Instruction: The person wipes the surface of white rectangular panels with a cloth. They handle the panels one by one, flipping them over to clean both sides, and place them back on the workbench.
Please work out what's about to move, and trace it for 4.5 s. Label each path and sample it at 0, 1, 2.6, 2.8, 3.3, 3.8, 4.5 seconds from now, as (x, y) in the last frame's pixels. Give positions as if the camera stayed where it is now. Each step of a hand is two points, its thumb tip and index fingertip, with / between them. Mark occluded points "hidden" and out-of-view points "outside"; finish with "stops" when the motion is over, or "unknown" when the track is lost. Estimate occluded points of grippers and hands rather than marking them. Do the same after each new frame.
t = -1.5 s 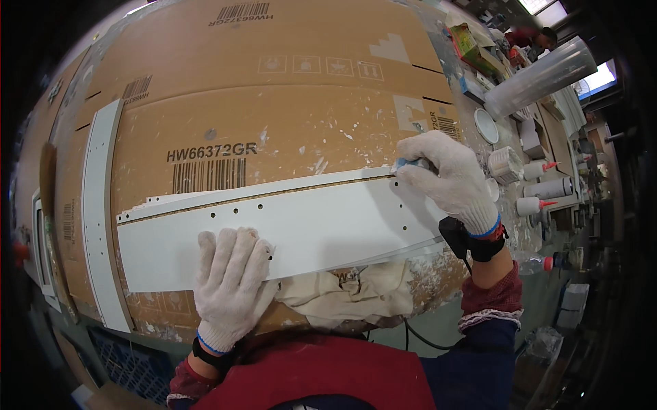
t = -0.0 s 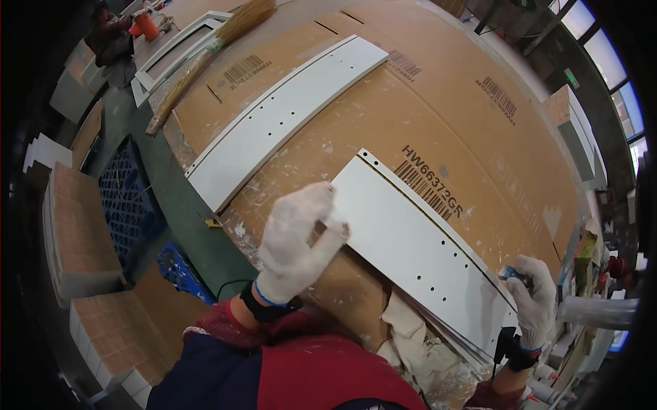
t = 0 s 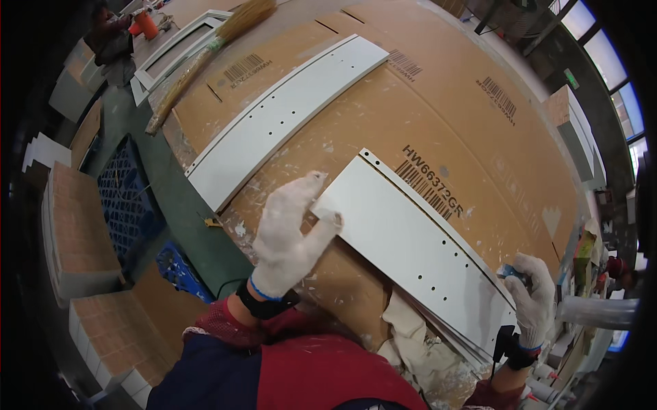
white rectangular panel: (421, 246) (428, 258) (404, 269) (410, 274) (428, 290) (432, 296) (445, 300)
small blue sanding pad: (508, 272) (460, 374) stops
thin metal scraper blade: hidden hidden hidden hidden (426, 348) (487, 289) (420, 251)
left hand: (340, 224)/(331, 190) (305, 187)/(300, 165) (280, 266)/(286, 257) (289, 296)/(301, 279) (323, 313)/(343, 294) (321, 325)/(343, 305) (340, 341)/(356, 324)
right hand: (510, 285)/(519, 264) (461, 379)/(466, 378) (430, 347)/(443, 344) (430, 345)/(439, 344) (425, 358)/(427, 362) (487, 298)/(484, 299) (424, 273)/(426, 262)

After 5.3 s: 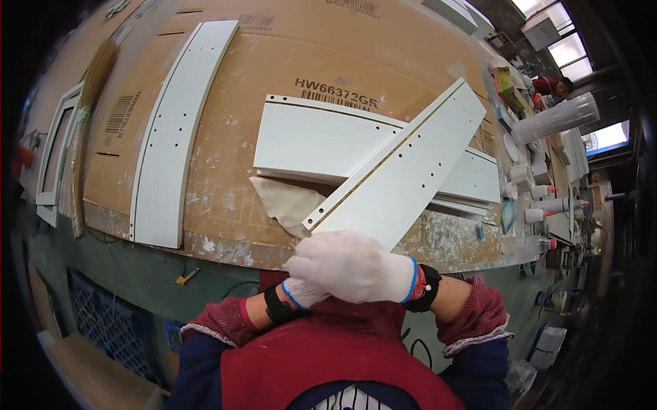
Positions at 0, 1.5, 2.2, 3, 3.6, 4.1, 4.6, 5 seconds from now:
white rectangular panel: (411, 171) (407, 175) (408, 173) (407, 170) (404, 172) (404, 176) (407, 174) (396, 172)
thin metal scraper blade: hidden (402, 220) (409, 222) (405, 200) (417, 180) (425, 165) (397, 226) (364, 259)
left hand: (360, 282)/(367, 249) (310, 219)/(340, 202) (314, 220)/(336, 204) (322, 219)/(335, 203) (323, 221)/(335, 206) (324, 214)/(342, 202) (325, 208)/(349, 197) (312, 231)/(317, 216)
right hand: (319, 268)/(312, 259) (420, 239)/(414, 232) (434, 224)/(425, 218) (423, 213)/(417, 209) (422, 228)/(407, 226) (433, 178)/(430, 168) (404, 245)/(402, 238) (381, 270)/(378, 265)

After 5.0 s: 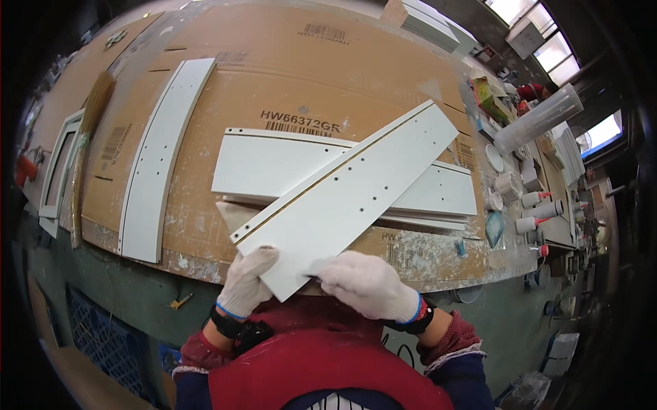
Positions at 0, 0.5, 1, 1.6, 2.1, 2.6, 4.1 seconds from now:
white rectangular panel: (351, 192) (308, 224) (307, 219) (308, 224) (313, 231) (305, 219) (301, 206)
thin metal scraper blade: (311, 277) (407, 174) (435, 168) (362, 165) (357, 147) hidden (366, 143)
left hand: (270, 251)/(277, 238) (173, 289)/(183, 283) (154, 272)/(160, 257) (177, 292)/(185, 288) (181, 298)/(184, 294) (179, 282)/(154, 257) (198, 309)/(201, 304)
right hand: (330, 288)/(325, 283) (413, 184)/(412, 177) (438, 176)/(439, 173) (371, 178)/(369, 167) (365, 149)/(364, 148) (436, 147)/(440, 147) (376, 153)/(373, 145)

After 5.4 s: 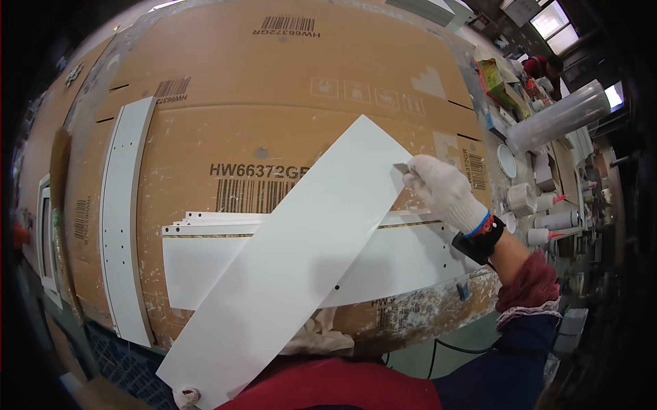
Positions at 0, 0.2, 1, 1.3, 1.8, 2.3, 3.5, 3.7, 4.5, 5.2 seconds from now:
white rectangular panel: (298, 256) (297, 256) (299, 257) (300, 256) (311, 258) (276, 288) (230, 341) (244, 331) (273, 298) (266, 313)
thin metal scraper blade: (401, 168) (408, 166) (427, 151) (428, 147) (421, 132) (357, 108) (356, 285) (354, 310) hidden hidden
cream wiping cloth: (320, 335) (320, 335) (320, 335) (320, 335) (320, 335) (320, 335) (320, 335) (320, 335) (333, 319) (323, 294)
left hand: (183, 379)/(187, 369) (183, 380)/(187, 369) (183, 383)/(186, 371) (183, 377)/(186, 366) (190, 380)/(192, 367) (207, 357)/(213, 342) (171, 356)/(200, 324) (201, 363)/(216, 332) (239, 365)/(237, 341) (242, 374)/(237, 359)
right hand: (412, 176)/(414, 170) (417, 177)/(419, 169) (431, 159)/(435, 155) (430, 154)/(437, 152) (425, 135)/(428, 132) (365, 112)/(370, 106) (282, 397)/(265, 398) (364, 316)/(364, 309) (344, 330)/(348, 305) (276, 336)/(270, 317)

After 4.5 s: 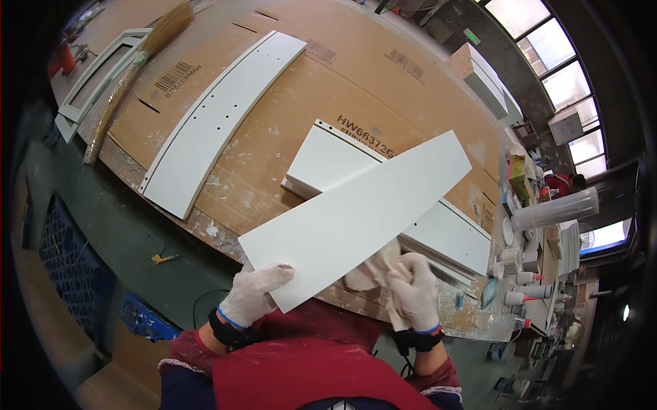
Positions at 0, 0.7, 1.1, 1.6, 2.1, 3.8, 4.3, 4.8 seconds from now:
white rectangular panel: (364, 217) (359, 223) (361, 225) (353, 219) (347, 217) (330, 186) (313, 187) (329, 196)
cream wiping cloth: (378, 270) (403, 224) (453, 205) (461, 204) (460, 190) (475, 185) stops
clear plastic bottle with red cap: (505, 323) (505, 323) (505, 323) (505, 323) (505, 323) (505, 323) (495, 325) (516, 237)
left hand: (284, 275)/(289, 253) (289, 282)/(290, 265) (283, 285)/(283, 269) (255, 277)/(251, 265) (219, 285)/(220, 275) (210, 248)/(211, 250) (181, 248)/(188, 245) (194, 262)/(205, 250)
right hand: (392, 274)/(400, 257) (355, 247)/(359, 228) (426, 191)/(433, 185) (442, 178)/(448, 173) (441, 177)/(444, 172) (526, 261)/(529, 254) (499, 319)/(508, 332) (505, 240)/(522, 224)

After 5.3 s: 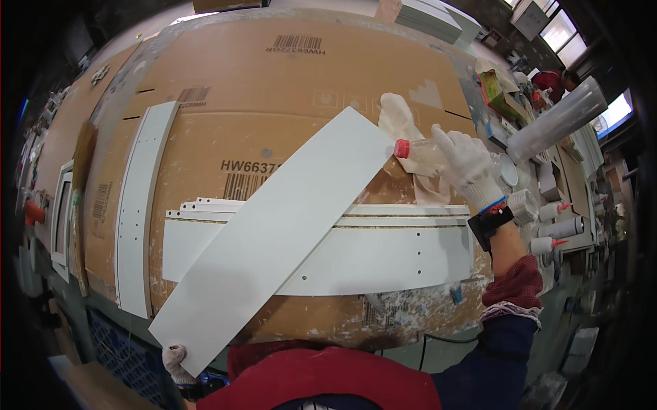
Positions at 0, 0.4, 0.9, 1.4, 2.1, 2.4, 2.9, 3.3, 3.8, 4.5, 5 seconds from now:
white rectangular panel: (277, 234) (277, 230) (265, 225) (273, 232) (302, 251) (303, 252) (310, 257) (306, 255) (303, 253) (301, 253) (291, 251)
cream wiping cloth: (411, 143) (411, 143) (411, 143) (411, 143) (423, 153) (382, 172) (354, 224) (361, 221) (378, 206) (376, 126) (388, 143)
clear plastic bottle with red cap: (426, 155) (493, 177) (541, 285) (534, 292) hidden hidden hidden hidden hidden hidden hidden
left hand: (176, 341)/(183, 331) (174, 336)/(180, 331) (162, 336)/(174, 331) (176, 344)/(180, 335) (191, 352)/(194, 351) (191, 348)/(198, 346) (202, 358)/(205, 355) (202, 356)/(203, 357) (193, 359)/(198, 352) (198, 354)/(200, 349) (202, 348)/(202, 338)
right hand: (444, 167)/(438, 129) (481, 178)/(497, 149) (542, 274)/(556, 282) (536, 275)/(553, 276) (439, 144)/(437, 135) (412, 153)/(409, 137) (366, 187)/(366, 173) (373, 184)/(373, 174) (389, 170)/(392, 162) (367, 136)/(367, 133) (394, 122)/(400, 119)

